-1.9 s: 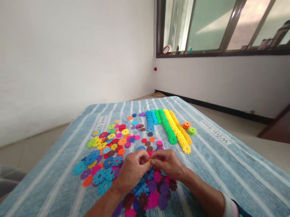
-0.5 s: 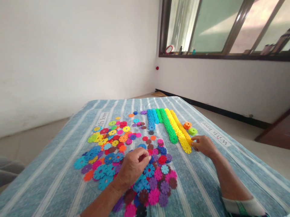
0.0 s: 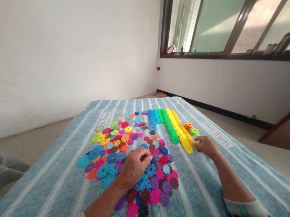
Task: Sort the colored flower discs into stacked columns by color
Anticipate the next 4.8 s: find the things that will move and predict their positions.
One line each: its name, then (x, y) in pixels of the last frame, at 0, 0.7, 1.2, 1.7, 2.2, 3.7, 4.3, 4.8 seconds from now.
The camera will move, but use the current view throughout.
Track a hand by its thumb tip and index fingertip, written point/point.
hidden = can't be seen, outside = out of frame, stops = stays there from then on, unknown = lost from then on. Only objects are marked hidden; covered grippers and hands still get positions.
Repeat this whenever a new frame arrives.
left hand: (150, 156)/(148, 162) (123, 150)/(121, 155) (119, 163)/(122, 159) (127, 168)/(128, 165) (96, 165)/(100, 163) (100, 153)/(101, 162) (116, 144)/(115, 148) (116, 147)/(117, 146)
right hand: (194, 143)/(193, 142) (160, 161)/(160, 166) (149, 174)/(145, 175) (150, 175)/(145, 178) (150, 175)/(147, 178) (150, 174)/(148, 178) (150, 172)/(148, 178) (149, 171)/(148, 177)

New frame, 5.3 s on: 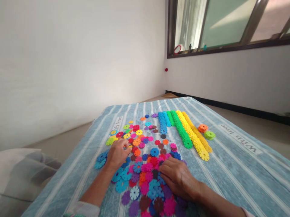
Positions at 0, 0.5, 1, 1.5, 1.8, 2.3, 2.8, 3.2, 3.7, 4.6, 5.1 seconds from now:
golden yellow flower disc: (130, 147) (161, 161) (165, 164) (211, 148) (211, 149) (211, 150) (212, 152) (212, 153) (212, 154) (212, 157) (212, 157)
left hand: (129, 147)/(128, 149) (161, 162)/(157, 164) (165, 169)/(160, 166) (159, 159)/(157, 162) (158, 159)/(157, 163) (158, 159)/(157, 164) (158, 159)/(157, 164) (159, 160)/(157, 164) (155, 157)/(154, 161) (127, 146)/(128, 146) (138, 153)/(140, 144)
right hand: (162, 173)/(163, 179) (163, 166)/(162, 167) (168, 165)/(166, 168) (213, 150)/(212, 151) (212, 151)/(211, 152) (213, 151)/(209, 149) (211, 151)/(212, 148) (211, 151)/(211, 150) (203, 149)/(203, 153) (168, 162)/(166, 164) (168, 163)/(166, 164)

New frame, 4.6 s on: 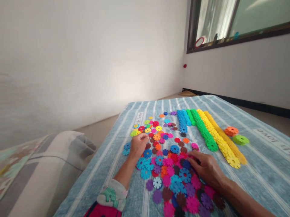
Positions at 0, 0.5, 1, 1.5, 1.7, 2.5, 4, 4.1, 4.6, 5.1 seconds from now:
golden yellow flower disc: hidden hidden hidden hidden (157, 139) (159, 138) hidden (236, 144) (242, 154) (244, 156)
left hand: (149, 137)/(150, 138) (158, 145)/(160, 137) (153, 141)/(153, 143) (155, 141)/(156, 141) (155, 141)/(156, 141) (159, 140)/(160, 134) (181, 154)/(185, 150) (180, 154)/(185, 149) (180, 153)/(182, 148) (179, 153)/(182, 148)
right hand: (188, 158)/(186, 160) (189, 159)/(186, 160) (189, 159)/(186, 160) (189, 159)/(187, 160) (189, 159)/(186, 159) (190, 158)/(187, 160) (223, 143)/(223, 146) (233, 144)/(233, 148) (248, 154)/(248, 159) (251, 158)/(250, 161)

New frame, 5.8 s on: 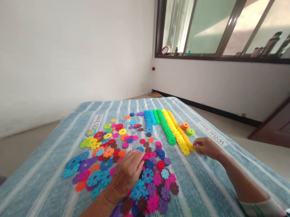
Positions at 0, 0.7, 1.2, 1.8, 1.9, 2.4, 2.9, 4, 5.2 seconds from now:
left hand: (142, 160)/(146, 154) (138, 158)/(142, 154) (128, 156)/(130, 152) (128, 158)/(130, 159) (126, 155)/(127, 158) (140, 168)/(141, 163) (127, 160)/(127, 160) (108, 157)/(113, 156) (93, 173)/(100, 169)
right hand: (194, 147)/(194, 150) (187, 146)/(188, 150) (149, 163)/(150, 170) (153, 158)/(152, 163) (154, 158)/(152, 163) (153, 159)/(152, 164) stops

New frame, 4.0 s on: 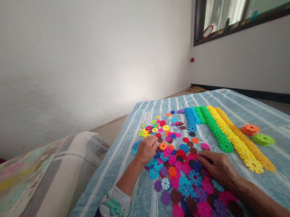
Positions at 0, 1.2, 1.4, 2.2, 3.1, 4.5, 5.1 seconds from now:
golden yellow flower disc: hidden (153, 151) (153, 151) (155, 149) (203, 155) (267, 168) (267, 168)
left hand: (157, 143)/(160, 143) (148, 152)/(152, 150) (148, 153)/(152, 149) (156, 150)/(157, 149) (180, 167)/(180, 170) (147, 148)/(149, 148) (146, 155)/(147, 151)
right hand: (199, 157)/(196, 161) (199, 158)/(196, 160) (199, 158)/(196, 160) (199, 152)/(198, 159) (210, 157)/(208, 164) (207, 160)/(209, 166) (192, 158)/(188, 159)

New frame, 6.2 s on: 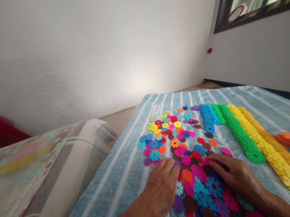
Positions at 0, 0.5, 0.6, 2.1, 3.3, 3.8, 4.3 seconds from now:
left hand: (174, 177)/(179, 172) (160, 159)/(163, 159) (159, 158)/(162, 159) (164, 142)/(165, 144) (149, 117)/(148, 117) (167, 106)/(166, 105) (169, 109)/(167, 108)

